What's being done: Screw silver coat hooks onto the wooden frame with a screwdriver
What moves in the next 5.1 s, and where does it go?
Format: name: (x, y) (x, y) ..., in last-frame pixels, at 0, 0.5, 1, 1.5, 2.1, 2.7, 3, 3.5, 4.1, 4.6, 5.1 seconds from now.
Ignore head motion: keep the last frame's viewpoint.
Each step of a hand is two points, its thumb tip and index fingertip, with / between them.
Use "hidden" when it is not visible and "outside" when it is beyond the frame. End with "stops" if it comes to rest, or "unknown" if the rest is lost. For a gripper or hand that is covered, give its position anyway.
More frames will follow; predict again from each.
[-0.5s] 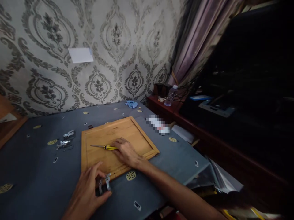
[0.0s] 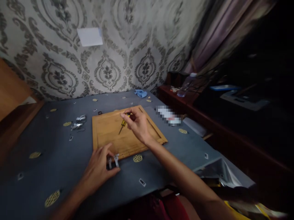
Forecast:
yellow and black screwdriver: (123, 124) (116, 126) (116, 136) (115, 138) (113, 140) (110, 142) (108, 144) (108, 144) (108, 145) (111, 143) (110, 143)
left hand: (114, 166)/(113, 146) (117, 168)/(114, 146) (118, 169)/(115, 145) (117, 169)/(115, 146) (118, 168)/(115, 146) (118, 168)/(115, 149) (118, 168)/(114, 155) (118, 169)/(115, 149) (118, 168)/(116, 145) stops
right hand: (120, 114)/(122, 117) (110, 126)/(117, 129) (117, 128)/(119, 133) (113, 132)/(118, 137) (111, 134)/(117, 140) (109, 140)/(109, 141) (106, 146)/(110, 146) (108, 144)/(107, 141) (108, 145)/(106, 143) (110, 141)/(118, 138) (107, 145)/(116, 139)

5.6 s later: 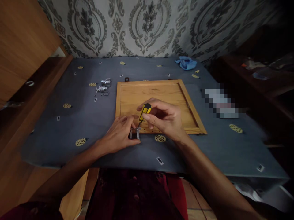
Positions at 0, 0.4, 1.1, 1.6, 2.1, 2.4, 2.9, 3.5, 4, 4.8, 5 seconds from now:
right hand: (141, 116)/(142, 111) (143, 114)/(142, 109) (142, 115)/(142, 112) (146, 110)/(140, 105) (143, 116)/(147, 109) (141, 119)/(147, 111) (145, 110)/(152, 107) (142, 114)/(143, 107) (141, 117)/(143, 110) (142, 109)/(153, 105) (140, 110)/(150, 106)

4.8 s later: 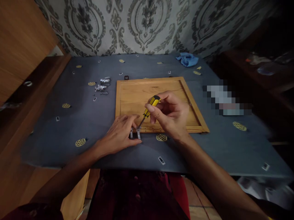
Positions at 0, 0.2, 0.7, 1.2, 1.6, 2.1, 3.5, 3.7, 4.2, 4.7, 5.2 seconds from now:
right hand: (143, 108)/(154, 104) (141, 110)/(151, 105) (140, 119)/(149, 110) (145, 110)/(146, 107) (147, 106)/(150, 106) (146, 107)/(150, 107) (139, 109)/(153, 109) stops

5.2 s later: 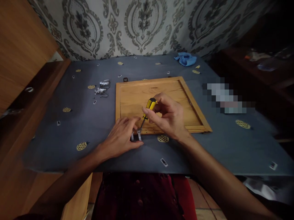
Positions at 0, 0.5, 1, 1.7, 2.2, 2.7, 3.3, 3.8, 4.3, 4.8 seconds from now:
yellow and black screwdriver: (147, 112) (149, 113) (146, 115) (145, 115) (148, 114) (146, 115) (146, 118) (154, 115) (147, 117) (145, 118)
right hand: (139, 110)/(151, 110) (141, 110)/(155, 109) (138, 115)/(143, 107) (138, 121)/(153, 113) (140, 113)/(156, 111) (138, 117)/(150, 110) (141, 121)/(143, 118) (142, 112)/(160, 115) (136, 116)/(153, 116) (144, 115)/(140, 110)

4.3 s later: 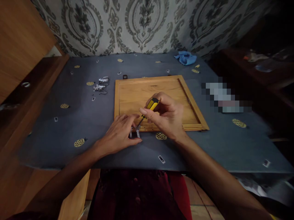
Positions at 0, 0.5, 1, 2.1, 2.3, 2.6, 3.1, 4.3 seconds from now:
left hand: (139, 138)/(140, 119) (139, 138)/(139, 122) (140, 138)/(140, 120) (139, 138)/(140, 119) (140, 138)/(138, 125) (139, 138)/(136, 127) (139, 138)/(140, 120) (140, 138)/(138, 124)
right hand: (135, 112)/(152, 112) (143, 110)/(139, 105) (140, 112)/(157, 110) (138, 110)/(151, 108) (141, 113)/(143, 106) (140, 116)/(149, 109) (141, 112)/(157, 109) (139, 125)/(139, 115)

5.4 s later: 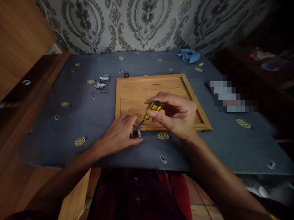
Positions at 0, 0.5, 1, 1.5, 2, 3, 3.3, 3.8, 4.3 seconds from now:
yellow and black screwdriver: (148, 114) (147, 116) (154, 111) (148, 113) (146, 115) (147, 115) (153, 113) (149, 113) (147, 114)
left hand: (141, 137)/(140, 123) (141, 137)/(139, 125) (140, 137)/(142, 119) (141, 138)/(139, 124) (141, 137)/(137, 128) (141, 137)/(139, 124) (141, 137)/(141, 122) (141, 137)/(142, 120) (142, 138)/(139, 125)
right hand: (142, 114)/(145, 105) (145, 116)/(144, 110) (150, 110)/(160, 106) (142, 115)/(151, 109) (143, 118)/(141, 109) (140, 116)/(147, 112) (148, 111)/(158, 107) (142, 111)/(154, 110) (139, 117)/(147, 112)

